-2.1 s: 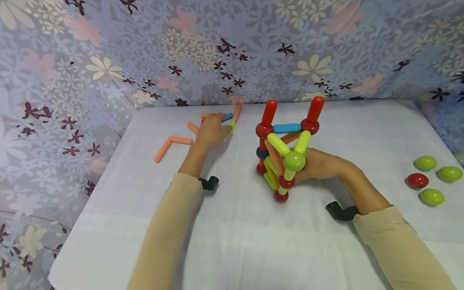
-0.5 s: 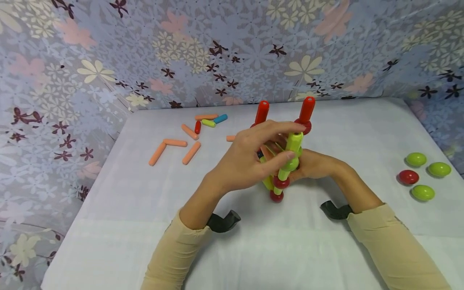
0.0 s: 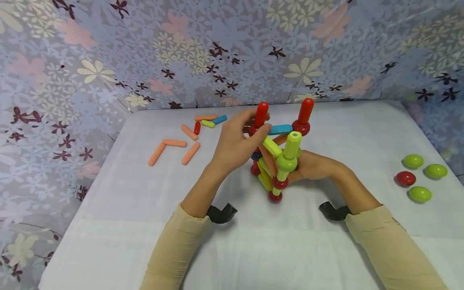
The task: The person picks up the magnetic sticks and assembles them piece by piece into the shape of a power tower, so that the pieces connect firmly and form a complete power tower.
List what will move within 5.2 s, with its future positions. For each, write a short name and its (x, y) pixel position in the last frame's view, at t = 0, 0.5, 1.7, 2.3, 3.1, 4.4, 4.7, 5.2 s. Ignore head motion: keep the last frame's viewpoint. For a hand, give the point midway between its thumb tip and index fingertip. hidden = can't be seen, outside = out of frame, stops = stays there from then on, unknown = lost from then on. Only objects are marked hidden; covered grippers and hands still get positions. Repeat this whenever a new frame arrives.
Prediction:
lime green ball: (413, 161) (413, 161) (371, 114) (310, 95) stops
red ball: (405, 178) (405, 178) (405, 178) (406, 179) (406, 179) (263, 98) stops
lime green ball: (436, 171) (436, 171) (436, 171) (436, 171) (436, 171) (436, 171) (436, 171) (388, 168)
right hand: (280, 170) (287, 173) (371, 115) (317, 99) (403, 173) (313, 80) (380, 121) (385, 165)

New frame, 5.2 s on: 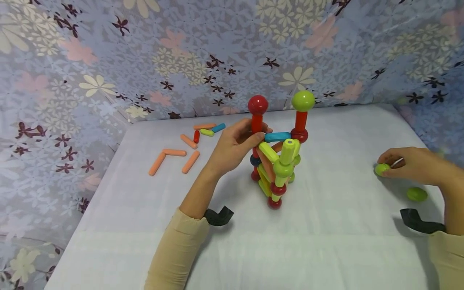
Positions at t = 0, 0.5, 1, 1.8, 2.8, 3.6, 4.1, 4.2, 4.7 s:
lime green ball: (382, 169) (321, 130) (288, 142) stops
long orange stick: hidden hidden hidden hidden (239, 142) (250, 154) (262, 160) (263, 159) (269, 152)
left hand: (269, 131) (270, 131) (269, 130) (265, 125) (247, 139) (252, 139) (262, 138) (264, 139) (268, 135)
right hand: (379, 166) (329, 134) (319, 120) (299, 156) (296, 174) (290, 182) (289, 181) (289, 181) (293, 176)

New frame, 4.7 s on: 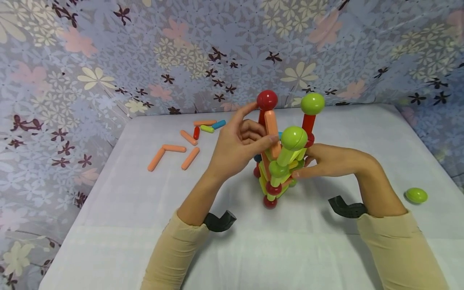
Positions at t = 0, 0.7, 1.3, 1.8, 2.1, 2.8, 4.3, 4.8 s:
magnetic stick tower: (281, 161) (281, 158) (277, 150) (282, 152) (284, 154) (288, 144) (297, 145) (296, 145)
long orange stick: (273, 133) (272, 115) (272, 115) (288, 99) (300, 98) (343, 39) stops
long orange stick: (191, 158) (191, 158) (191, 158) (191, 158) (191, 158) (195, 159) (299, 69) (314, 52)
left hand: (271, 120) (276, 135) (270, 127) (277, 123) (283, 134) (218, 136) (286, 92) (292, 96)
right hand: (295, 168) (292, 163) (299, 152) (298, 154) (301, 156) (303, 140) (309, 149) (310, 149)

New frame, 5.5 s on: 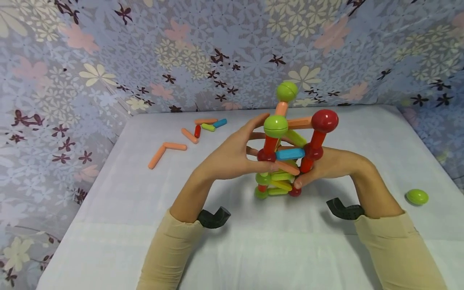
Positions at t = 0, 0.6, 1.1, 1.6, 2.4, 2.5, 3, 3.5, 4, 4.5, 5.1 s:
long orange stick: (157, 156) (157, 156) (152, 161) (188, 141) (244, 127) (252, 131) (262, 135) (267, 132) (269, 124) stops
long orange stick: (175, 146) (175, 146) (175, 146) (176, 155) (169, 158) stops
left hand: (277, 139) (267, 139) (190, 145) (198, 134) (252, 122) (261, 123) (270, 128) (276, 130) (270, 128) (276, 133) (275, 134)
right hand: (291, 174) (292, 164) (289, 167) (289, 166) (289, 175) (288, 176) (287, 177) (286, 175) (286, 175) (280, 173) (328, 164)

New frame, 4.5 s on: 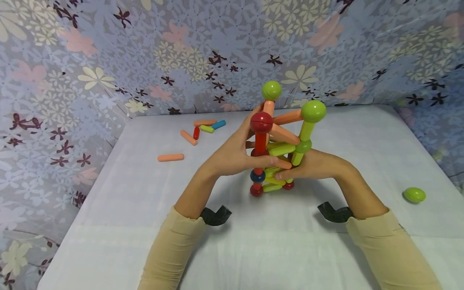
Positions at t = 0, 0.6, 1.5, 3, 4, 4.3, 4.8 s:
short red stick: (196, 133) (196, 133) (196, 133) (271, 100) (276, 110) (297, 114) (297, 114)
left hand: (275, 130) (274, 131) (236, 124) (276, 98) (272, 119) (268, 130) (263, 147)
right hand: (279, 171) (327, 161) (289, 181) (291, 182) (289, 182) (290, 183) (289, 179)

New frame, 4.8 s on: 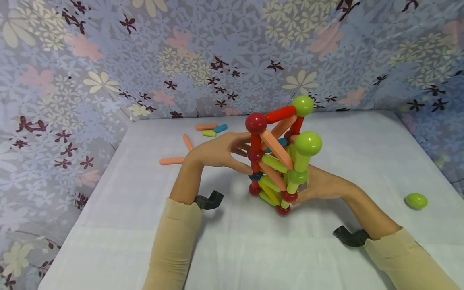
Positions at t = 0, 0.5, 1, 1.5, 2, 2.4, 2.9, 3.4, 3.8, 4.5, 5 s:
short lime green stick: (209, 133) (213, 133) (216, 139) (239, 129) (261, 132) (272, 132) (276, 128) (273, 113) stops
left hand: (264, 151) (219, 137) (225, 138) (244, 119) (258, 130) (269, 129) (268, 129) (275, 139) (272, 152) (230, 136) (194, 143)

